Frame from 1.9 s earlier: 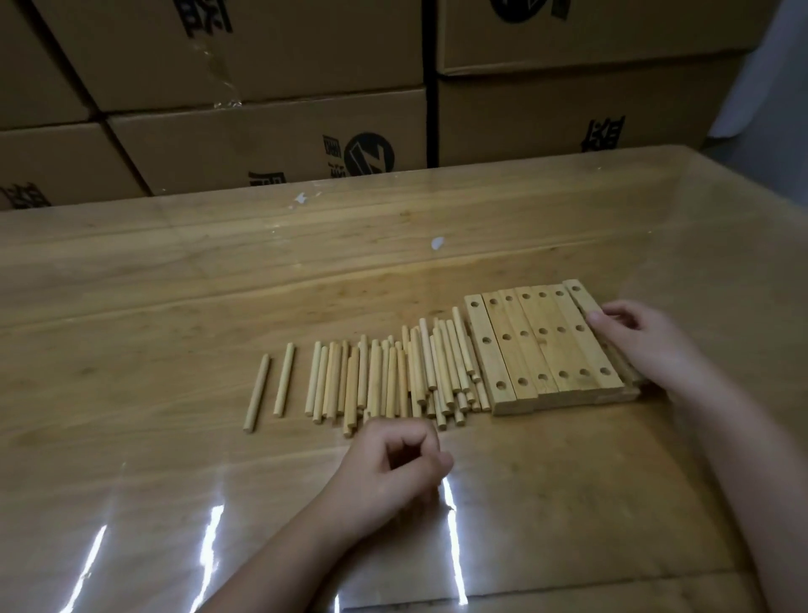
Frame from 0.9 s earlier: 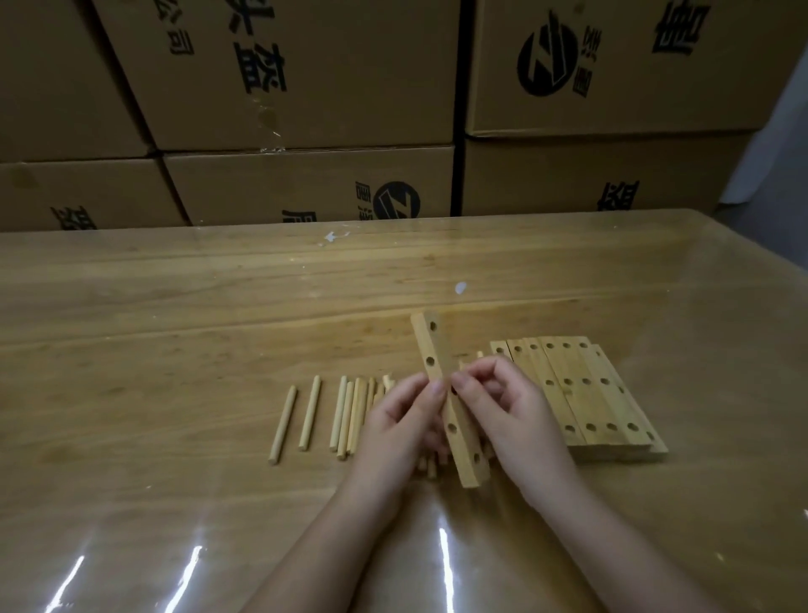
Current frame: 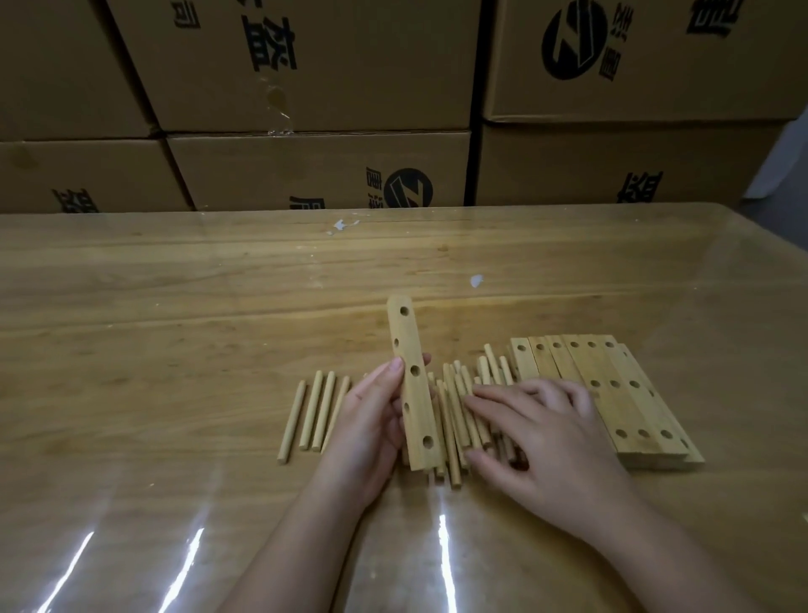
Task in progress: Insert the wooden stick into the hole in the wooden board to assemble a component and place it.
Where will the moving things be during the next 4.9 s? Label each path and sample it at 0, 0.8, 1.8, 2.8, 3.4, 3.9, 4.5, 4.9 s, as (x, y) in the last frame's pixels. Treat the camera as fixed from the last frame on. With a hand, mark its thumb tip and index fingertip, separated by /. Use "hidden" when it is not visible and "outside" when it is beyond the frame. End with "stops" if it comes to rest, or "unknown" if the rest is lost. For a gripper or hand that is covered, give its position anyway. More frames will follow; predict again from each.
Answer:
wooden board with holes: (413, 383) (402, 377) (426, 386) (447, 401) (443, 401) (451, 394) (452, 384) (426, 382)
round wooden stick: hidden (468, 407) (504, 358) (574, 382) (540, 379) (546, 381) (546, 373) (507, 358)
left hand: (409, 367)/(437, 362) (400, 357)/(433, 360) (417, 369)/(445, 370) (446, 388)/(469, 381) (441, 389)/(463, 378) (451, 398)/(466, 373) (451, 387)/(469, 363) (424, 378)/(445, 362)
right hand: (465, 449)/(464, 404) (474, 441)/(483, 421) (543, 373)/(550, 375) (550, 372)/(520, 354) (530, 376)/(516, 365) (532, 384)/(518, 366) (541, 373)/(528, 346) (532, 379)/(535, 370)

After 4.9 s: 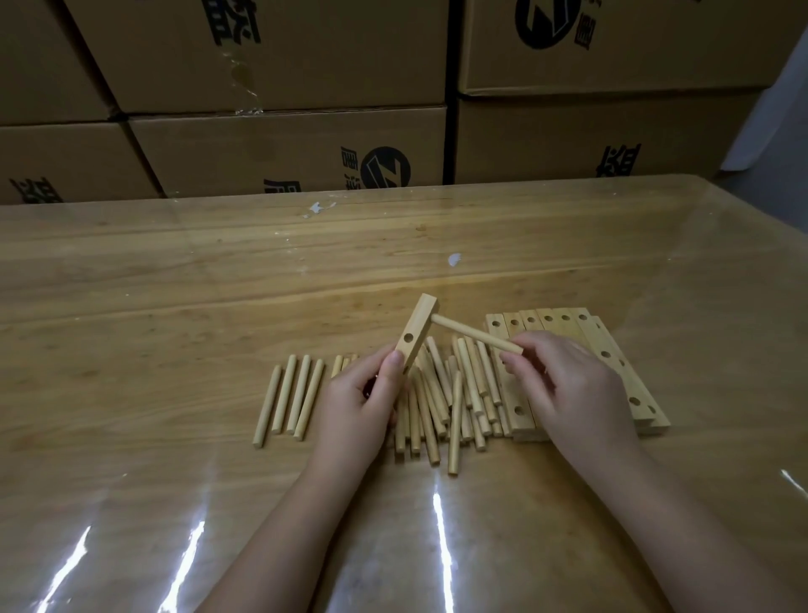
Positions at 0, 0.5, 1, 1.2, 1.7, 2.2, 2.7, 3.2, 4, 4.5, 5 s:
wooden board with holes: (398, 360) (402, 364) (396, 355) (360, 349) (381, 349) (382, 347) (399, 362) (410, 368) (414, 374) (419, 376) (400, 363)
round wooden stick: (478, 334) (481, 339) (468, 318) (401, 275) (400, 261) (401, 253) (448, 276) (449, 280) (460, 289) (481, 305) (455, 286)
round wooden stick: hidden hidden hidden hidden hidden (445, 357) (462, 361) (507, 363) (477, 371) (481, 375) (464, 353)
left hand: (396, 357)/(416, 340) (400, 364)/(411, 337) (392, 352)/(408, 335) (348, 338)/(357, 319) (381, 348)/(392, 329) (382, 349)/(398, 330) (407, 367)/(415, 337) (418, 376)/(420, 343) (421, 386)/(423, 352) (420, 393)/(421, 359) (408, 365)/(410, 341)
right hand: (502, 352)/(506, 344) (514, 354)/(504, 356) (509, 349)/(513, 309) (437, 427)/(435, 397) (424, 472)/(460, 468) (458, 392)/(450, 352) (472, 376)/(469, 362) (494, 361)/(474, 346) (475, 376)/(464, 362) (476, 376)/(468, 362) (511, 355)/(503, 325)

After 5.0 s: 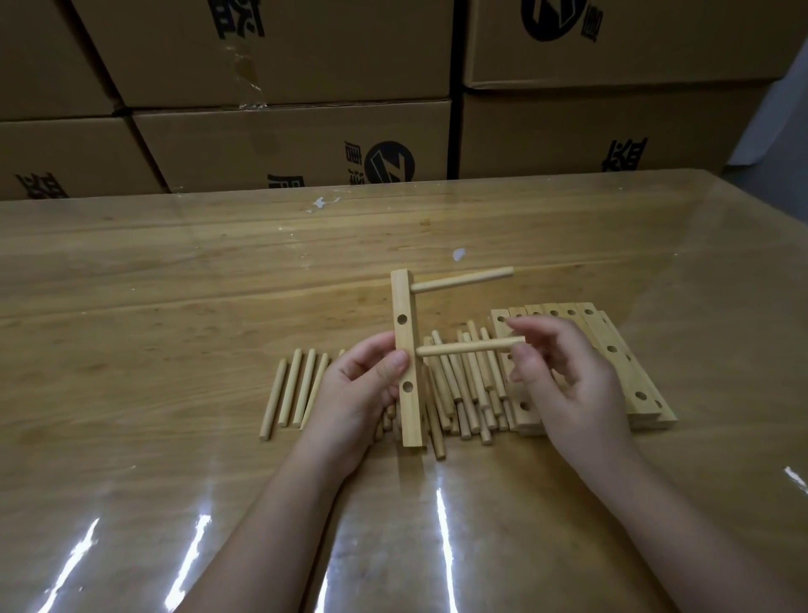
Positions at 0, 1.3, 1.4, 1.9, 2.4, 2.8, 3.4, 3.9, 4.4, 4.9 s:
wooden board with holes: (407, 356) (397, 350) (391, 346) (386, 348) (382, 345) (384, 345) (375, 334) (377, 334) (378, 335) (370, 333)
round wooden stick: (462, 279) (461, 282) (453, 276) (356, 257) (351, 254) (357, 255) (333, 251) (334, 252) (338, 254) (345, 248)
round wooden stick: (471, 346) (461, 350) (457, 342) (414, 291) (406, 286) (411, 288) (394, 285) (394, 286) (399, 289) (403, 292)
round wooden stick: hidden hidden hidden hidden hidden (483, 353) (474, 338) (507, 331) (516, 349) (470, 371)
left hand: (414, 359)/(416, 335) (393, 355)/(410, 333) (389, 348)/(406, 331) (395, 352)/(385, 330) (385, 347)/(382, 329) (389, 347)/(385, 327) (382, 341)/(378, 316) (382, 337)/(378, 316) (379, 343)/(379, 312) (382, 340)/(379, 307)
right hand: (518, 348)/(511, 318) (514, 343)/(499, 349) (522, 339)/(501, 328) (471, 382)/(459, 351) (454, 446)/(445, 392) (502, 361)/(487, 343) (515, 349)/(494, 337) (535, 328)/(516, 316) (513, 344)/(492, 311) (477, 378)/(459, 356)

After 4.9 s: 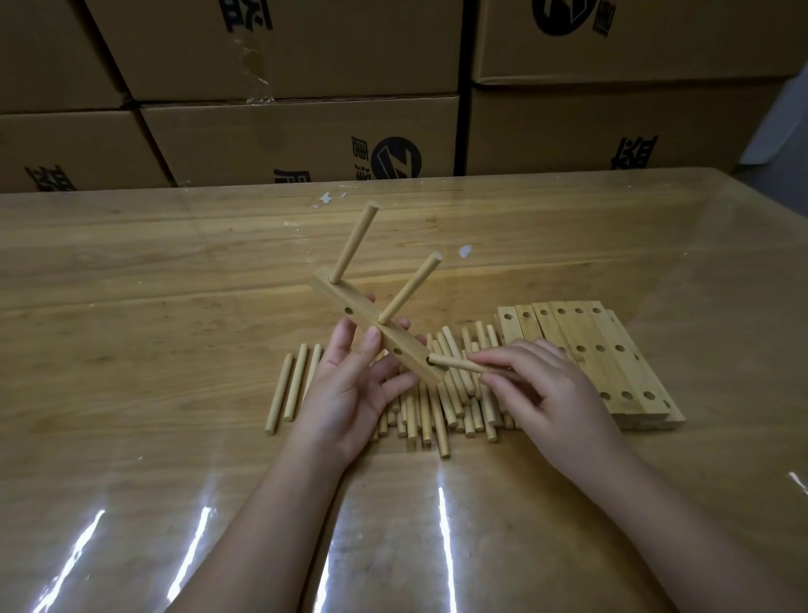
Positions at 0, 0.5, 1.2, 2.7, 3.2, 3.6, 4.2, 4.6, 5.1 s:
wooden board with holes: (377, 329) (390, 333) (402, 338) (397, 340) (429, 331) (454, 335) (458, 325) (397, 264) (411, 245)
round wooden stick: (353, 243) (388, 242) (420, 248) (367, 251) (375, 260) (393, 281) (403, 274) (352, 228) (371, 220)
round wooden stick: (410, 288) (437, 297) (456, 312) (432, 292) (441, 273) (458, 282) (468, 284) (396, 226) (410, 218)
round wooden stick: (477, 368) (489, 362) (489, 369) (491, 329) (508, 288) (523, 286) (528, 292) (439, 224) (444, 213)
left hand: (389, 335)/(386, 302) (400, 344)/(410, 330) (411, 351)/(422, 327) (406, 350)/(405, 328) (373, 329)/(382, 318) (395, 346)/(385, 316) (395, 325)/(397, 298) (356, 272)/(348, 257) (376, 251)/(367, 242)
right hand: (484, 376)/(466, 353) (496, 364)/(473, 352) (492, 370)/(470, 361) (463, 398)/(458, 350) (505, 356)/(501, 327) (528, 347)/(518, 319) (533, 342)/(528, 316) (532, 355)/(522, 348) (533, 347)/(523, 350)

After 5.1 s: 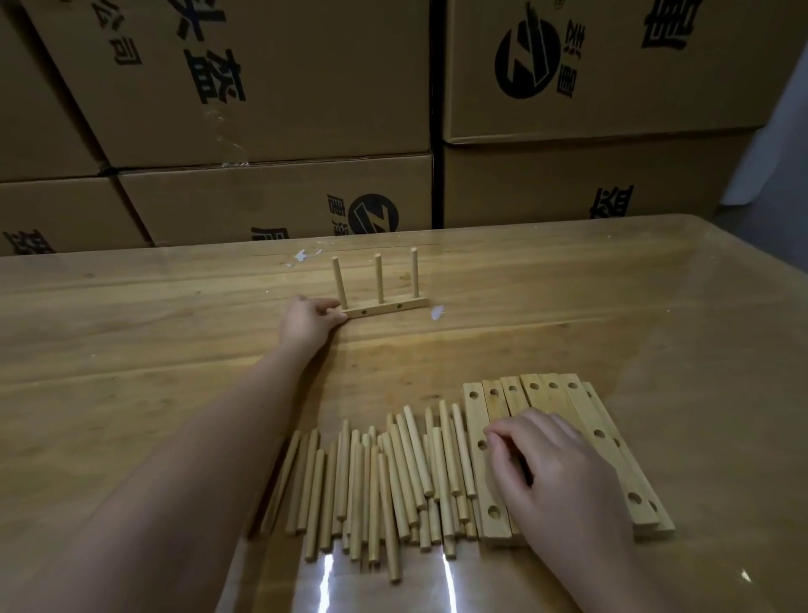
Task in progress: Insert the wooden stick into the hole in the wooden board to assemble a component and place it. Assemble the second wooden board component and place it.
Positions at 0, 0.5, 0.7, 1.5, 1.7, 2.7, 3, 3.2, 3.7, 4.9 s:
wooden board with holes: (601, 439) (601, 439) (601, 439) (601, 439) (601, 439) (540, 414) (430, 466) (406, 487) (338, 441) (354, 441)
left hand: (344, 313)/(337, 303) (349, 293)/(341, 285) (349, 294)/(336, 281) (410, 438)/(433, 426) (415, 457)/(425, 438) (399, 461)/(410, 451) (391, 463)/(414, 454) (413, 479)/(420, 479) (339, 425)/(373, 431) (344, 435)/(370, 410)
right hand: (495, 439)/(485, 442) (498, 436)/(485, 440) (496, 436)/(484, 443) (546, 421)/(543, 402) (566, 420)/(594, 392) (544, 396)/(550, 358) (438, 480)/(459, 400) (418, 501)/(399, 458) (418, 553)/(415, 455) (490, 434)/(486, 420)

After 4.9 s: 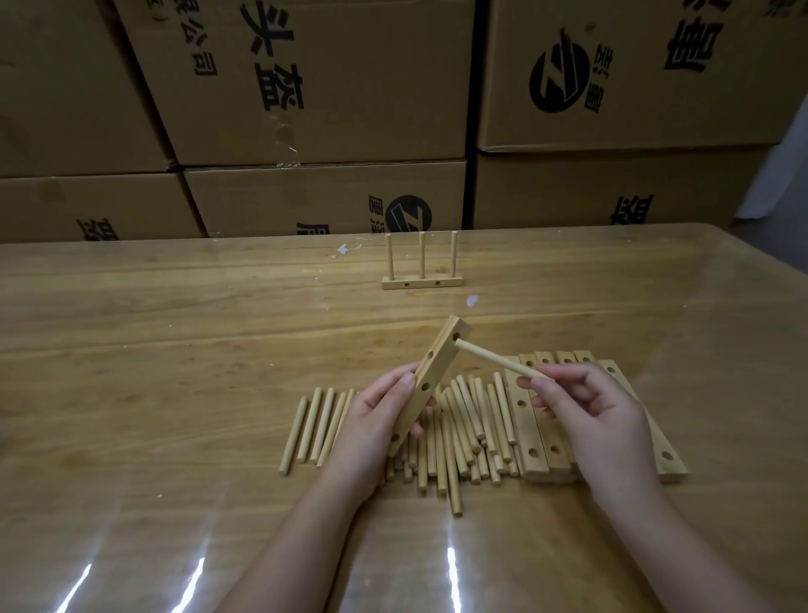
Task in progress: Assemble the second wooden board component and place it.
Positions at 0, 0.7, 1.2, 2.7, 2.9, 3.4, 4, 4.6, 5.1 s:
wooden board with holes: (423, 386) (425, 389) (420, 388) (425, 390) (425, 391) (428, 388) (405, 375) stops
round wooden stick: (504, 361) (508, 365) (509, 367) (509, 372) (509, 373) (509, 367) (434, 300) (442, 304) (436, 295)
left hand: (414, 381)/(433, 364) (420, 387)/(432, 366) (428, 385)/(431, 363) (432, 394)/(438, 366) (432, 395)/(438, 367) (432, 387)/(440, 368) (399, 369)/(407, 353) (407, 374)/(412, 358) (406, 375)/(413, 355)
right hand: (536, 383)/(533, 372) (533, 388)/(532, 377) (531, 392)/(530, 378) (533, 391)/(528, 394) (532, 390)/(526, 400) (535, 384)/(520, 365) (491, 451)/(477, 431) (486, 459)/(482, 447) (502, 407)/(500, 398)

